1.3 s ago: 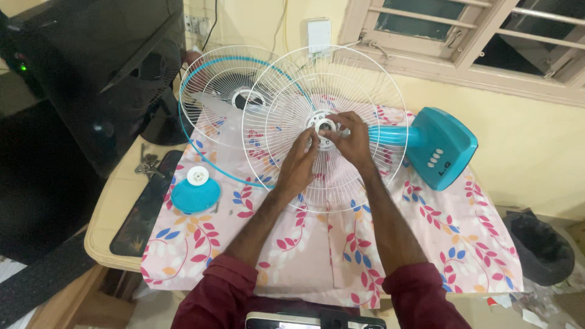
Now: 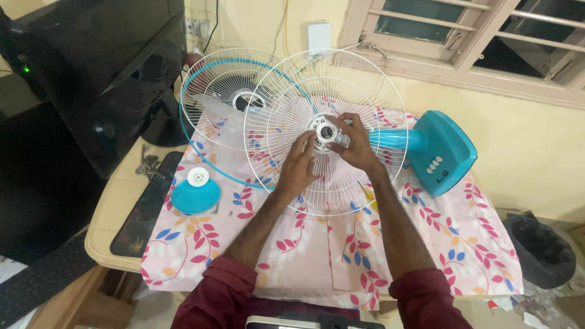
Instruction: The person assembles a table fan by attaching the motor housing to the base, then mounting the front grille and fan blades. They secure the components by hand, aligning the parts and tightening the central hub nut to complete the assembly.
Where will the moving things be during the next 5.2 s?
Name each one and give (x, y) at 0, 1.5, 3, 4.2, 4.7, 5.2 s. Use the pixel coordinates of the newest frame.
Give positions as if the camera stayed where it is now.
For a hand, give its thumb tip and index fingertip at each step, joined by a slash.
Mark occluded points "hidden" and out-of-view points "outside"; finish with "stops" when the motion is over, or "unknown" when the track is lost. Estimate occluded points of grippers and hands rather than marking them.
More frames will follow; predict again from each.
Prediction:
right hand: (324, 149)/(327, 117) (323, 147)/(332, 121) (319, 144)/(334, 123) (333, 142)/(328, 120) (340, 133)/(328, 120) (336, 137)/(332, 123)

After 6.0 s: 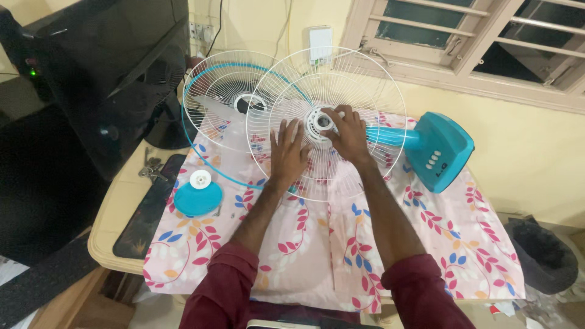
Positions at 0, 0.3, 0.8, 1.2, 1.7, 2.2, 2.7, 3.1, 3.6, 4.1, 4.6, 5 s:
white wire fan grille: (324, 123) (322, 125) (324, 129) (321, 143) (315, 144) (317, 144) (320, 145) (321, 143) stops
white plastic hub nut: (323, 122) (321, 124) (324, 129) (324, 141) (316, 141) stops
teal table fan body with base: (412, 141) (410, 143) (412, 143) (411, 150) (405, 150) (406, 152) (410, 157) (411, 154) stops
left hand: (309, 146)/(300, 123) (291, 144)/(281, 127) (261, 141)/(247, 129) (257, 128)/(242, 119) (315, 157)/(307, 131) (319, 156)/(311, 132) (327, 151)/(318, 134) (326, 143)/(316, 133) (321, 144)/(305, 131) (324, 143)/(298, 122) (325, 144)/(306, 131) (325, 144)/(303, 130)
right hand: (321, 136)/(324, 111) (313, 137)/(326, 112) (318, 135)/(321, 131) (322, 139)/(326, 136) (314, 143)/(316, 136) (315, 144)/(316, 133) (328, 150)/(324, 130) (325, 157)/(326, 117) (317, 158)/(324, 116) (314, 162)/(324, 118) (317, 158)/(322, 126) (318, 157)/(324, 132)

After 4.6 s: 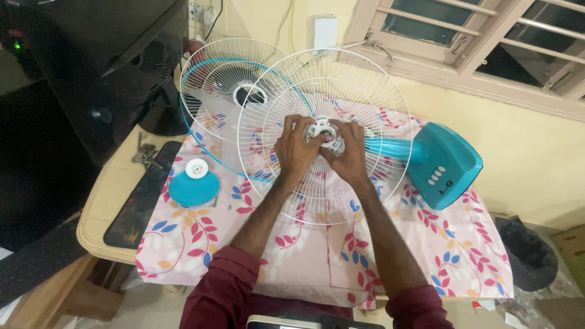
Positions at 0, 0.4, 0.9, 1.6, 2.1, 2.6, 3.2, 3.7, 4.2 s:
left hand: (330, 138)/(311, 124) (330, 139)/(308, 123) (331, 139)/(308, 121) (331, 141)/(308, 122) (331, 141)/(309, 122) (332, 140)/(309, 122) (332, 140)/(309, 123) (328, 128)/(327, 121) (324, 122)/(325, 119)
right hand: (321, 152)/(329, 120) (322, 151)/(330, 126) (320, 151)/(335, 115) (323, 153)/(337, 113) (330, 155)/(335, 115) (324, 153)/(336, 113) (322, 154)/(337, 114) (319, 149)/(334, 114) (323, 137)/(334, 105)

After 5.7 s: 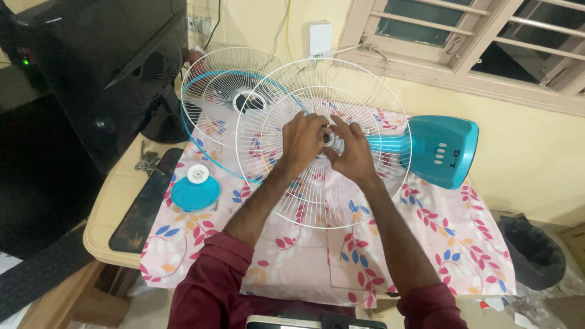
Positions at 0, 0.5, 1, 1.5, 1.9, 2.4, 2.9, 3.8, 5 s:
left hand: (326, 128)/(324, 128) (328, 130)/(325, 128) (327, 129)/(327, 128) (324, 131)/(326, 129) (324, 132)/(326, 128) (323, 129)/(325, 128) (320, 132)/(323, 130) (321, 135)/(324, 134) (317, 139)/(320, 130)
right hand: (323, 152)/(335, 114) (327, 155)/(340, 110) (320, 155)/(339, 111) (316, 151)/(336, 113) (322, 155)/(334, 113) (317, 154)/(338, 113) (314, 155)/(334, 112) (316, 152)/(340, 127) (319, 152)/(335, 116)

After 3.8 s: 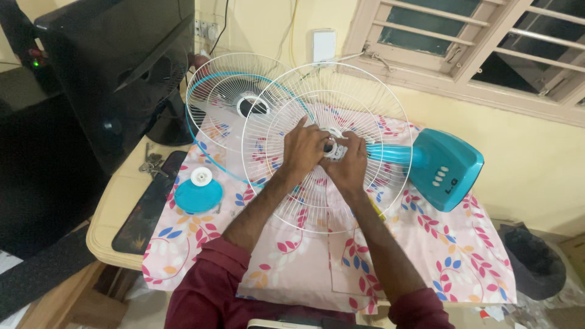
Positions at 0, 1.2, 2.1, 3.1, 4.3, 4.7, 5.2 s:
left hand: (326, 140)/(328, 140) (322, 144)/(324, 136) (326, 142)/(321, 145) (327, 148)/(324, 143) (324, 147)/(313, 134) (304, 149)/(305, 127) (303, 154)/(308, 133)
right hand: (320, 157)/(345, 133) (323, 157)/(340, 122) (325, 159)/(325, 133) (326, 156)/(332, 134) (322, 153)/(333, 133) (316, 146)/(333, 133) (312, 143)/(335, 140)

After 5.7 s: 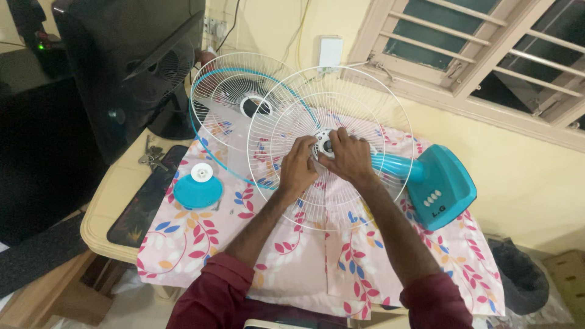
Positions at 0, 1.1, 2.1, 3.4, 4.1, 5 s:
left hand: (309, 160)/(314, 139) (312, 160)/(316, 139) (315, 163)/(316, 139) (319, 169)/(318, 139) (320, 171)/(321, 143) (370, 264)/(371, 261)
right hand: (320, 154)/(334, 140) (319, 151)/(337, 142) (317, 149)/(335, 141) (317, 148)/(338, 144) (320, 152)/(339, 149) (329, 160)/(342, 149)

